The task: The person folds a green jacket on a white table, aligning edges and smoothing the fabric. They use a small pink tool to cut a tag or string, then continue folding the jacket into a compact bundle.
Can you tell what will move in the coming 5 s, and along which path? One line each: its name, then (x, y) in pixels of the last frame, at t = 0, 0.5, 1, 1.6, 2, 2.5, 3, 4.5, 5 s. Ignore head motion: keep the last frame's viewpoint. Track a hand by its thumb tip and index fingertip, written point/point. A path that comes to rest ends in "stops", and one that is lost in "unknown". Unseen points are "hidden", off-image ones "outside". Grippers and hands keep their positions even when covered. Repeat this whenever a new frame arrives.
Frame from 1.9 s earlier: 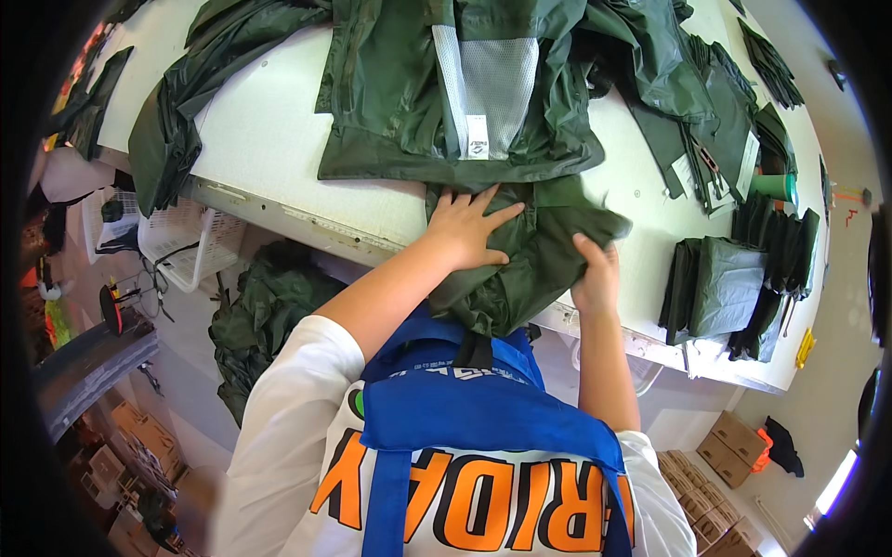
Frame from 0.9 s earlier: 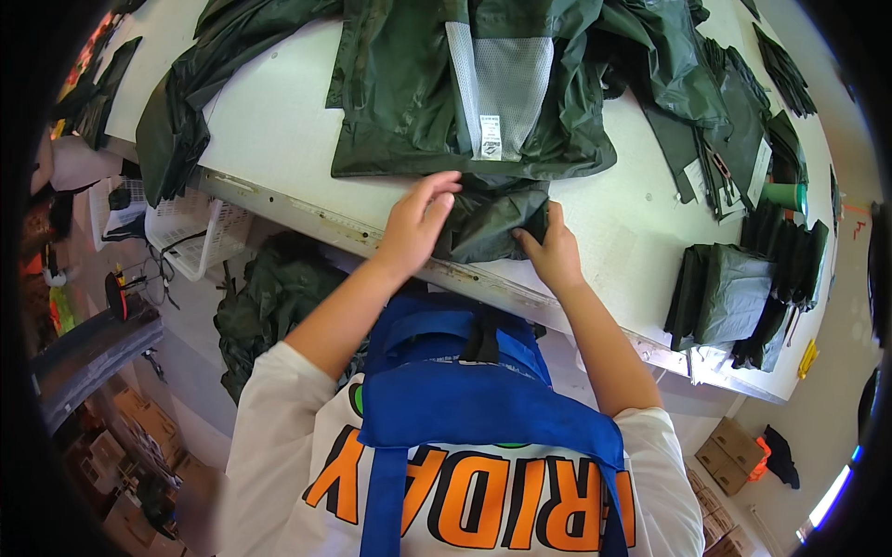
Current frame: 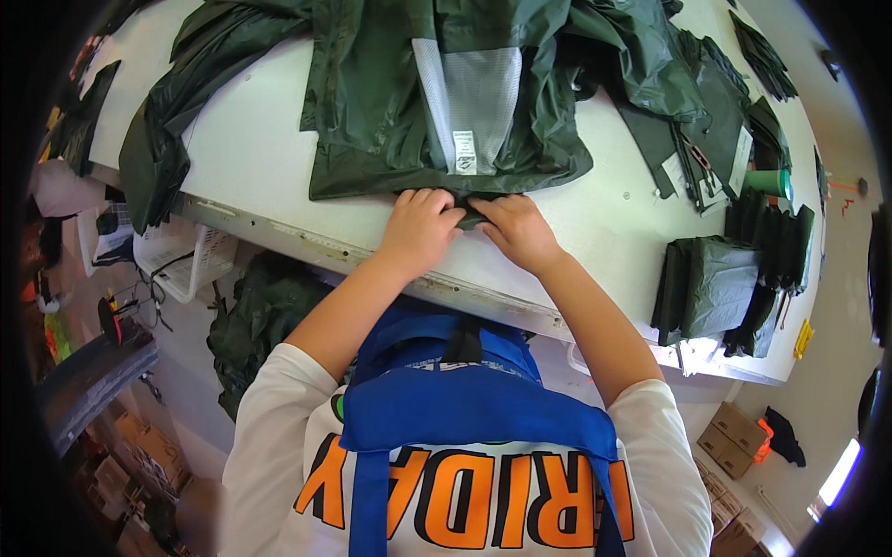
green rain jacket: (446, 100) (450, 95) (444, 82) (428, 86) (419, 111) (422, 126) (420, 126) (459, 105) (420, 130)
left hand: (458, 230)/(462, 211) (455, 206)/(462, 185) (444, 177)/(451, 151) (406, 197)/(415, 191) (464, 253)/(471, 242) (490, 266)/(476, 254) (426, 236)/(422, 232) (243, 159)/(214, 138) (351, 257)/(359, 233)
right hand: (485, 228)/(477, 206) (488, 199)/(483, 176) (495, 179)/(500, 167) (482, 206)/(485, 192) (501, 243)/(496, 215) (512, 252)/(507, 232) (520, 265)/(525, 259) (721, 128)/(713, 121) (582, 55)/(552, 22)

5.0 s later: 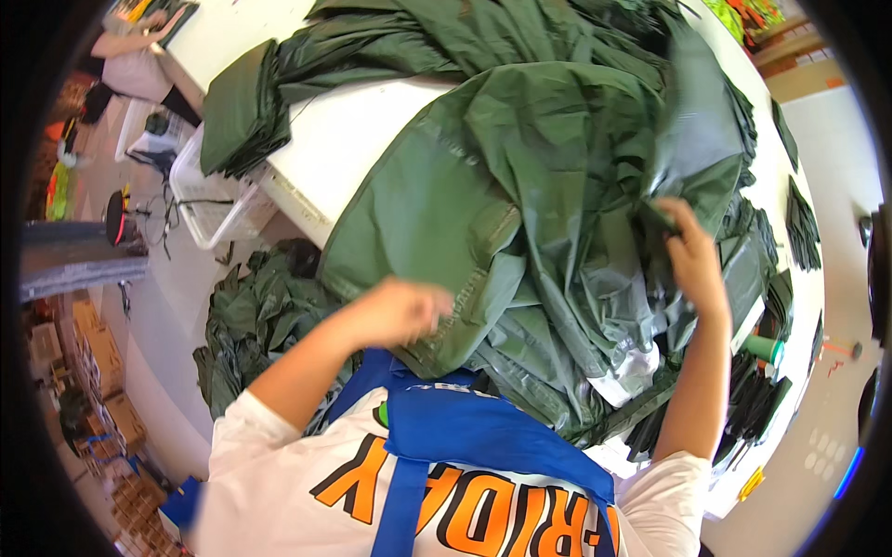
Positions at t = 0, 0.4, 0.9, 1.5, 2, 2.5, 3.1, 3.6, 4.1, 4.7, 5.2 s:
green rain jacket: (530, 237) (520, 229) (493, 194) (523, 275) (580, 295) (597, 306) (614, 319) (579, 291) (553, 272) (548, 280) (509, 296)
left hand: (424, 314)/(437, 295) (438, 117)/(430, 108) (424, 154)/(450, 133) (369, 282)/(385, 264) (616, 249)/(632, 227) (590, 278)/(597, 259) (589, 264)/(606, 244) (624, 195)/(637, 166) (547, 231)/(528, 226) (527, 246)/(526, 223) (467, 288)/(476, 263)
right hand: (676, 237)/(667, 199) (624, 318)/(616, 297) (494, 193)/(511, 145) (637, 257)/(646, 250) (618, 309)/(636, 285) (622, 287)/(628, 265) (663, 331)/(667, 304) (761, 215)/(769, 201) (598, 316)/(602, 299) (534, 393)/(529, 380) (534, 264)/(528, 244)

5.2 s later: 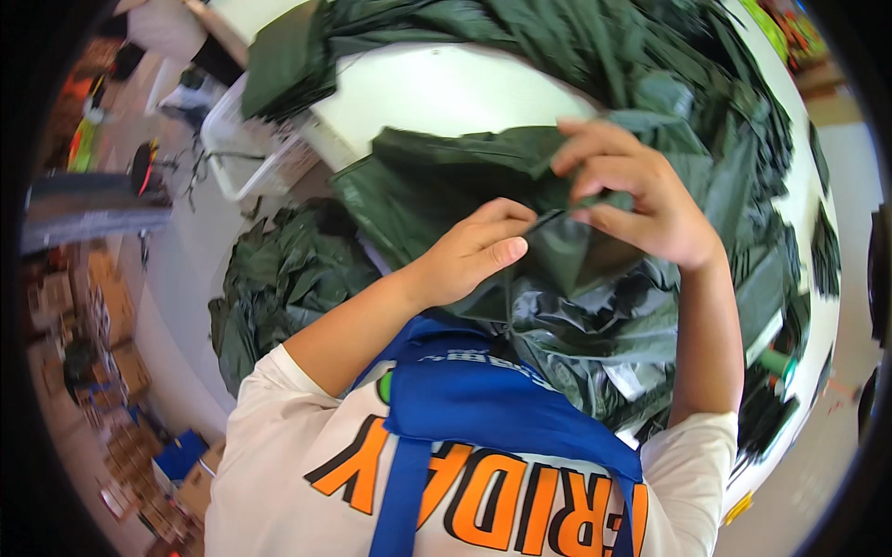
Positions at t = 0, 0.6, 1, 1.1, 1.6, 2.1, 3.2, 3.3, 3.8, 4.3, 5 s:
green rain jacket: (557, 251) (510, 225) (518, 232) (519, 225) (550, 243) (573, 238) (637, 252) (632, 235) (640, 236) (635, 240) (624, 263)
small pink thread snips: (738, 326) (738, 326) (738, 326) (738, 326) (738, 326) (738, 326) (738, 326) (746, 315) (771, 275) (636, 298) (746, 291)
left hand: (515, 240)/(524, 219) (379, 232)/(380, 219) (411, 233)/(414, 222) (396, 217)/(399, 208) (480, 234)/(487, 229) (503, 245)/(505, 239) (570, 224)/(578, 197) (579, 245)/(586, 220) (581, 257)/(608, 264) (576, 273)/(592, 280) (486, 247)/(510, 215)
right hand: (588, 218)/(585, 197) (466, 253)/(463, 244) (447, 261)/(447, 254) (460, 268)/(461, 261) (520, 248)/(527, 229) (535, 259)/(553, 234) (741, 339)/(755, 333) (726, 331)/(731, 321) (765, 288)/(766, 278) (649, 315)/(655, 280) (742, 290)/(743, 288)

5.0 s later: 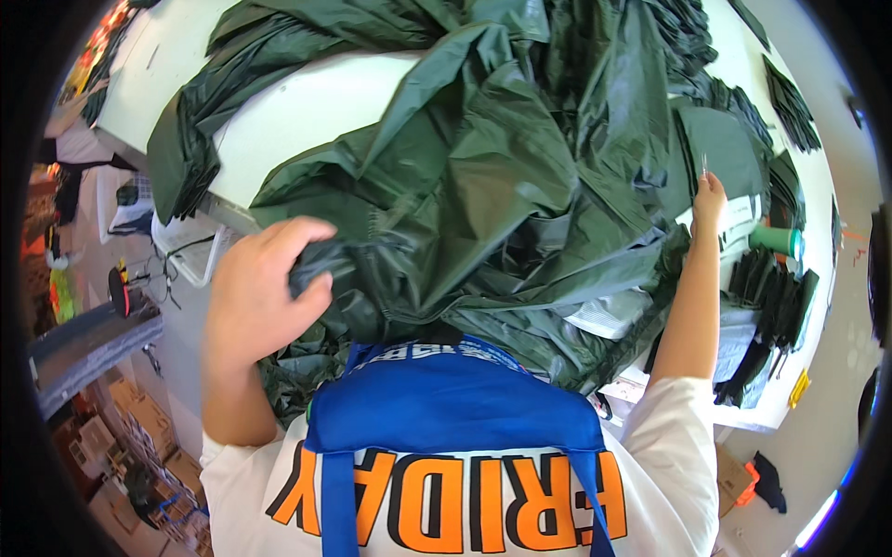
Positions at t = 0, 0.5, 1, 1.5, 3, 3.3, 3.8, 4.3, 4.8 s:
green rain jacket: (481, 216) (474, 233) (400, 193) (364, 187) (440, 215) (445, 210) (454, 212) (421, 206) (403, 209)
small pink thread snips: (705, 170) (682, 180) stops
left hand: (316, 273)/(322, 234) (313, 263)/(283, 266) (95, 124)/(109, 106) (153, 76)/(169, 59) (280, 128)/(263, 126) (436, 240)/(443, 227) (427, 242)/(428, 228) (422, 239)/(424, 219) (248, 208)/(249, 197)
right hand: (701, 170)/(703, 168) (623, 216)/(629, 205) (632, 260)/(679, 255) (680, 302)/(692, 293) (550, 327)/(567, 308) (556, 314)/(561, 311) (550, 313)/(559, 320) (567, 312)/(576, 315) (403, 239)/(406, 221)

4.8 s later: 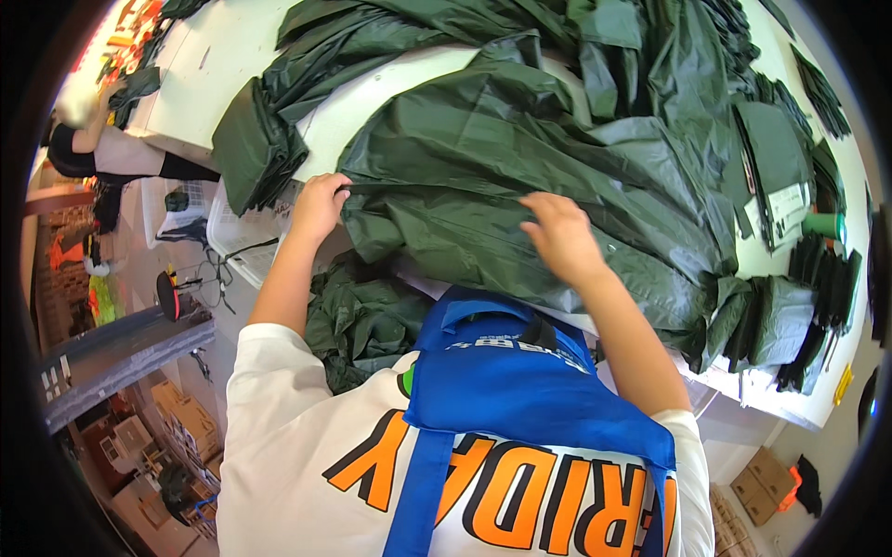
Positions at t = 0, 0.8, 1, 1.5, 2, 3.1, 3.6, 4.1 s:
green rain jacket: (523, 195) (511, 181) (518, 189) (517, 196) (522, 207) (611, 61) outside (519, 160)
left hand: (345, 193)/(346, 183) (366, 171)/(368, 160) (357, 186)/(355, 174) (344, 194)/(340, 182) (378, 99)/(369, 84) unknown
right hand: (527, 223)/(529, 206) (499, 206)/(510, 202) (603, 152)/(602, 145) (721, 164)/(720, 166) (718, 145)/(713, 147) unknown

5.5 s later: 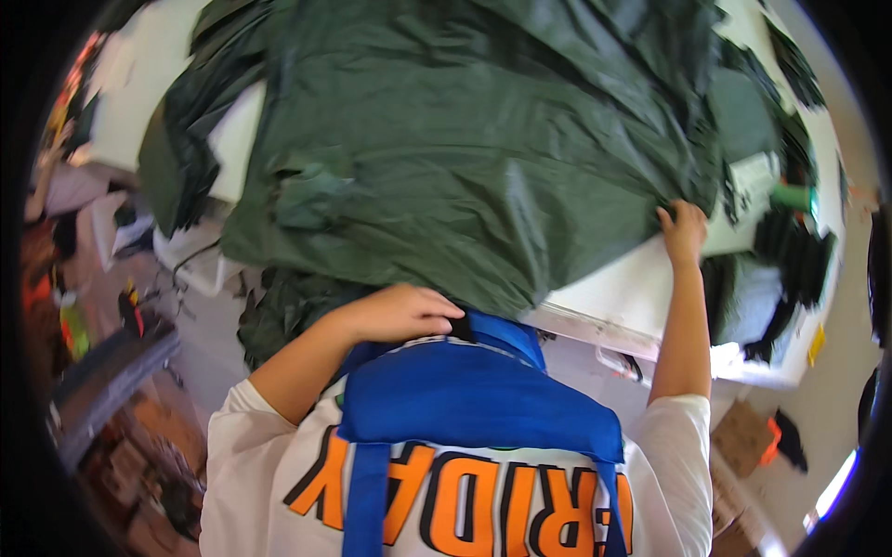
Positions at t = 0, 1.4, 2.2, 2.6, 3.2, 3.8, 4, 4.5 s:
green rain jacket: (467, 146) (559, 100) (524, 133) (502, 149) (506, 145) (511, 150) (512, 155) (510, 146)
small pink thread snips: hidden (723, 173) (664, 244) (646, 239) (610, 249) (603, 249) (602, 250) (678, 221)
left hand: (443, 322)/(455, 307) (456, 177)/(459, 164) (545, 194)/(555, 186) (539, 202)/(543, 196) (529, 201)/(540, 203) (532, 199)/(541, 201) (537, 202)/(543, 205) (522, 191)/(543, 181)
right hand: (664, 209)/(676, 201) (715, 175)/(722, 171) (624, 222)/(629, 204) (590, 225)/(594, 220) (585, 258)/(604, 231) (574, 260)/(598, 233) (574, 257)/(598, 232) (663, 231)/(661, 230)

